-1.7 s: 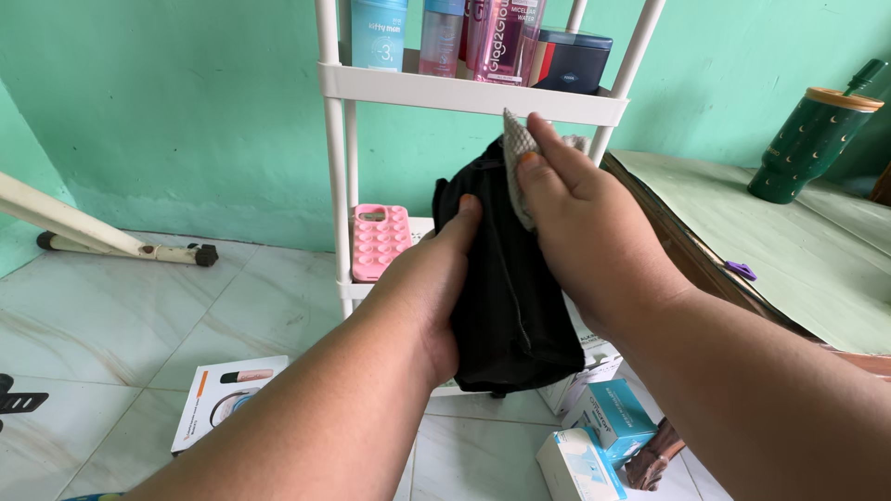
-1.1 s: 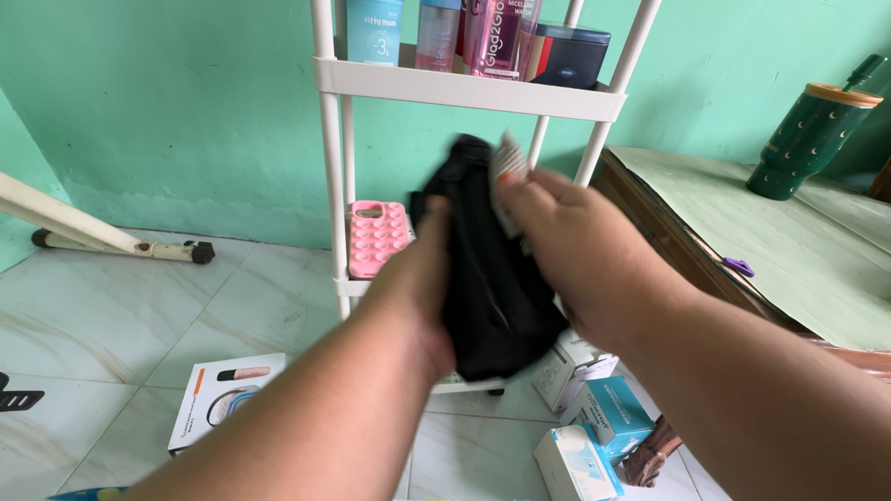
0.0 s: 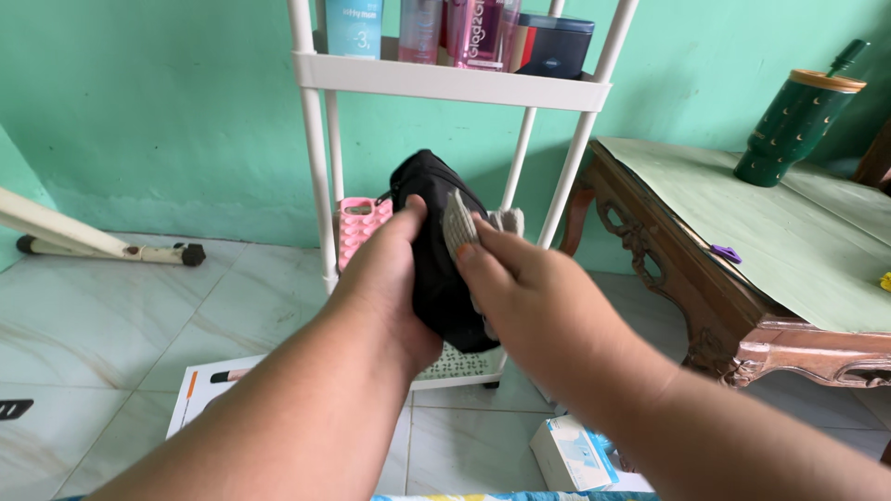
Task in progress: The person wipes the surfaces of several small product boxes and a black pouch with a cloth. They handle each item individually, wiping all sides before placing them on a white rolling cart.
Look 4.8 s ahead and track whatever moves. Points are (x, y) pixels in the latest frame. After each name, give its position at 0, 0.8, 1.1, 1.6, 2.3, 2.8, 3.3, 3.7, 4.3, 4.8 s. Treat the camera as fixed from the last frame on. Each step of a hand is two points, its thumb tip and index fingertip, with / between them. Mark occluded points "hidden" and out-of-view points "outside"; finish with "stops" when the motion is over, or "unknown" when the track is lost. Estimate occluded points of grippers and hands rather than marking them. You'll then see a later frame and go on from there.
black rectangular pouch with white lettering: (440, 250) (501, 265) (453, 279) (499, 239) (491, 235) (508, 254) (499, 247) (426, 236) stops
gray cleaning cloth: (471, 225) (537, 175) (460, 195) (570, 207) (515, 139) (542, 107) (542, 141) (458, 202) (482, 218) (497, 283)
left hand: (421, 193)/(480, 207) (467, 216)/(505, 239) (422, 193)/(478, 212) (481, 187)/(499, 225) (466, 186)/(501, 215) (499, 210)/(510, 231) (508, 209)/(507, 221) (379, 175)/(427, 200) (381, 214)/(436, 224) (374, 201)/(421, 222)
right hand: (477, 267)/(473, 244) (523, 182)/(557, 116) (447, 229)/(428, 190) (515, 193)/(504, 199) (512, 165)/(496, 163) (514, 138)/(531, 94) (522, 180)/(502, 135) (461, 262)/(427, 220) (488, 242)/(481, 230) (467, 226)/(458, 256)

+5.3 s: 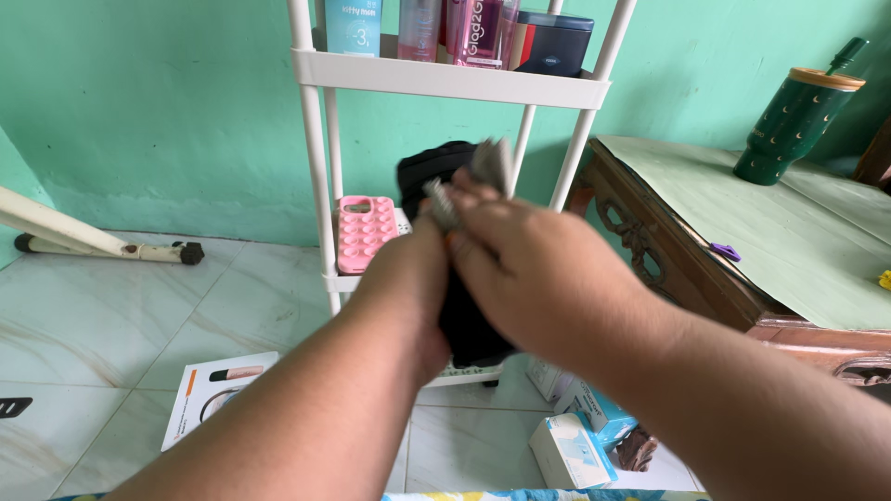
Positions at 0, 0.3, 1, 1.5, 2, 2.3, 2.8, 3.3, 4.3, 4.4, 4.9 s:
black rectangular pouch with white lettering: (454, 257) (500, 263) (501, 241) (524, 269) (529, 290) (452, 266) (442, 234) (443, 242) (464, 260) (478, 260) (461, 246)
gray cleaning cloth: (471, 181) (518, 141) (566, 287) (549, 148) (547, 154) (464, 217) (463, 208) (481, 227) hidden hidden (512, 282)
left hand: (439, 186)/(492, 215) (468, 200)/(507, 233) (466, 235)/(430, 244) (486, 194)/(522, 243) (488, 212)/(503, 247) (412, 189)/(471, 223) (413, 191)/(460, 211) (402, 177)/(452, 211) (480, 237)/(450, 238) (486, 251)/(454, 238) (416, 251)/(390, 257)
right hand: (467, 243)/(453, 204) (498, 189)/(497, 137) (524, 232)/(504, 219) (505, 175)/(507, 135) (523, 200)/(514, 141) (484, 266)/(465, 175) (454, 254)/(428, 211) (466, 271)/(463, 222) (469, 356)/(485, 292) (479, 339)/(515, 302) (474, 240)/(474, 258)

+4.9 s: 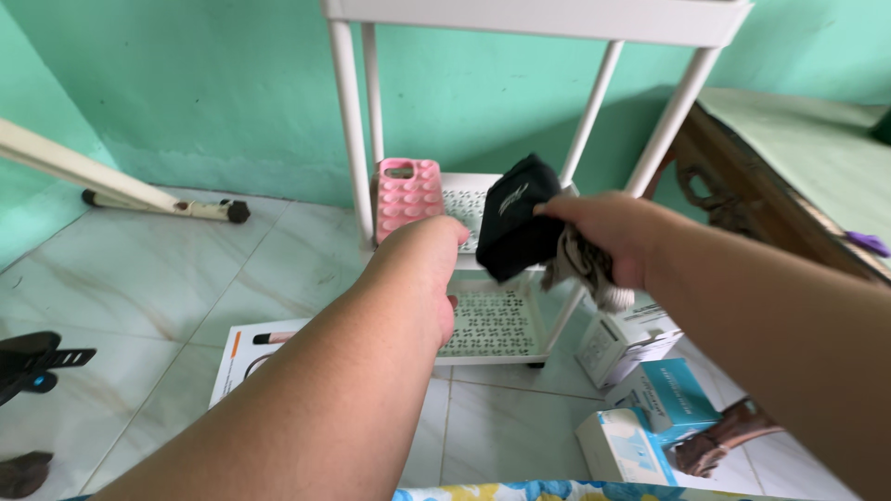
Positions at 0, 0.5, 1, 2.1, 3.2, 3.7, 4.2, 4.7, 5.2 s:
black rectangular pouch with white lettering: (521, 218) (486, 192) (484, 199) (472, 189) stops
gray cleaning cloth: (585, 264) (560, 243) (558, 244) outside outside (775, 100) (440, 100) (478, 182) (566, 154)
black oval glasses case with clip: hidden hidden hidden outside outside (567, 202) (477, 260) (476, 296) (553, 306)
left hand: (466, 227)/(434, 232) (457, 233)/(440, 242) (472, 241)/(468, 255) outside outside/(850, 195) (502, 109)/(582, 171) (434, 87)/(551, 156) (428, 106)/(572, 173) (494, 118)/(611, 229)
right hand: (538, 211)/(536, 233) (514, 204)/(519, 220) (502, 223)/(512, 201) outside outside outside/(650, 82) (452, 111)/(446, 63) (439, 233)/(454, 137) (560, 180)/(572, 122)

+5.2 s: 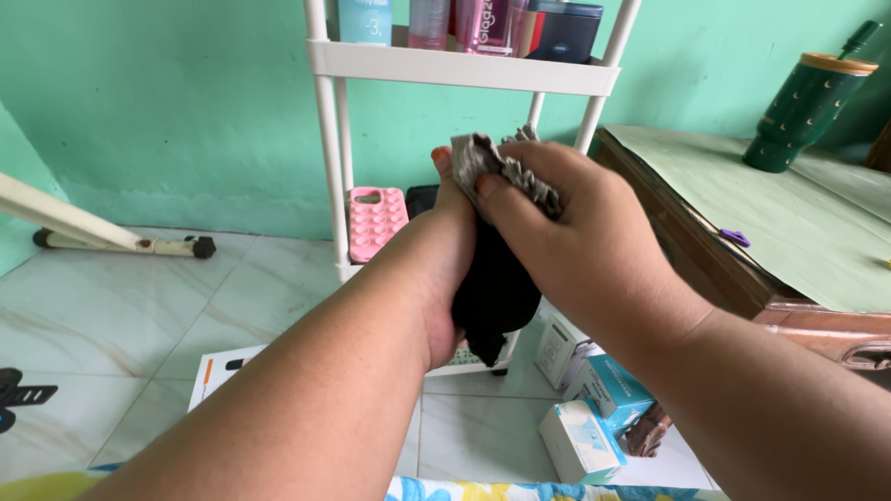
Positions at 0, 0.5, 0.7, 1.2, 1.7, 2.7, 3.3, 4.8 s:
gray cleaning cloth: (498, 167) (567, 154) (647, 123) (638, 163) (583, 182) (618, 174) (491, 180) (435, 224)
black oval glasses case with clip: (496, 264) (531, 263) (591, 255) (603, 276) (579, 273) (547, 264) (461, 210) (414, 238)
left hand: (456, 146)/(530, 216) (518, 136)/(561, 192) (630, 165)/(606, 185) (660, 282)/(596, 224) (602, 305)/(524, 120) (577, 243)/(540, 208) (445, 141)/(509, 156) (356, 171)/(445, 193)
right hand: (494, 180)/(502, 150) (566, 186)/(554, 170) (652, 133)/(625, 137) (632, 159)/(615, 187) (564, 198)/(564, 209) (612, 192)/(586, 194) (500, 220)/(512, 170) (439, 232)/(437, 189)

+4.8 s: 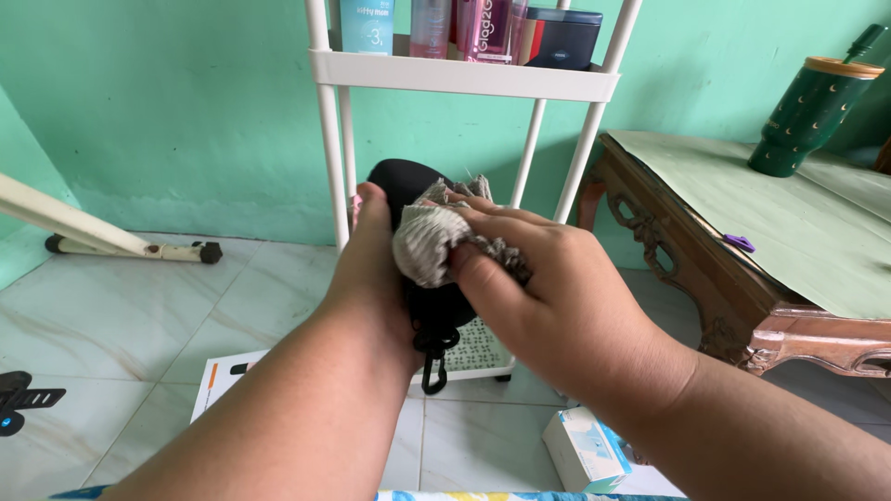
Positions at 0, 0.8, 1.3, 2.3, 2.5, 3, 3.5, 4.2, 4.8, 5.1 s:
gray cleaning cloth: (445, 237) (530, 150) (530, 165) (509, 190) (545, 156) (487, 235) (549, 140) (525, 246) (492, 184) (475, 202)
black oval glasses case with clip: (425, 248) (539, 289) (536, 303) (484, 272) (537, 290) (439, 230) (535, 281) (472, 258) (498, 291) (468, 263)
left hand: (368, 182)/(455, 203) (478, 197)/(516, 232) (540, 198)/(527, 215) (445, 179)/(498, 228) (499, 193)/(532, 247) (396, 165)/(390, 204) (485, 190)/(528, 212) (413, 174)/(471, 190) (464, 187)/(518, 200) (407, 190)/(462, 198)
right hand: (450, 245)/(448, 201) (536, 165)/(515, 174) (535, 177)/(521, 162) (500, 207)/(494, 222) (541, 171)/(527, 185) (472, 272)/(492, 194) (542, 170)/(517, 202) (478, 229)/(468, 185) (482, 208)/(463, 165) (465, 216)/(472, 180)

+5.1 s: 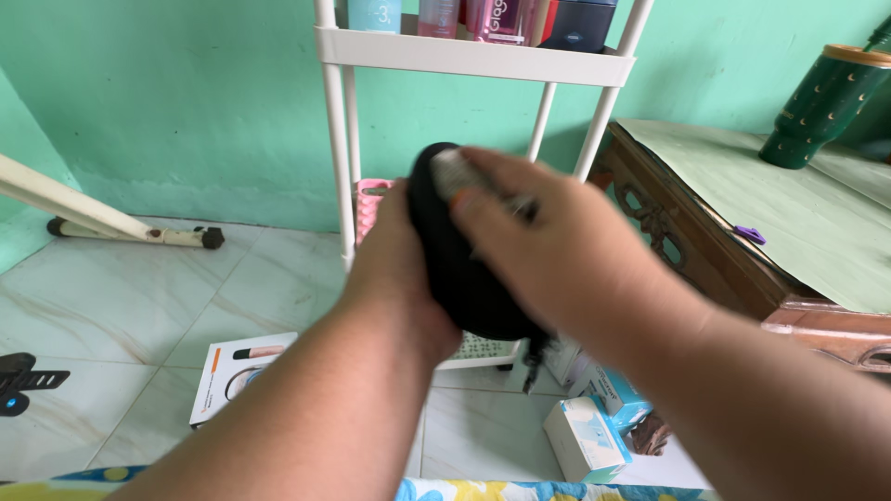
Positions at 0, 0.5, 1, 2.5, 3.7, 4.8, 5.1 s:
gray cleaning cloth: (473, 184) (489, 197) (527, 159) (518, 159) (515, 153) (560, 331) (566, 313)
black oval glasses case with clip: (466, 248) (466, 243) (500, 233) (514, 250) (528, 259) (485, 240) (522, 231)
left hand: (402, 172)/(459, 180) (399, 158)/(442, 181) (439, 155)/(489, 177) (457, 179)/(502, 199) (496, 172)/(542, 198) (446, 181)/(449, 224) (476, 212)/(473, 236)
right hand: (463, 198)/(470, 161) (481, 203)/(486, 194) (518, 167)/(510, 147) (508, 145)/(499, 127) (508, 157)/(504, 145) (518, 247)/(503, 285) (534, 234)/(532, 266)

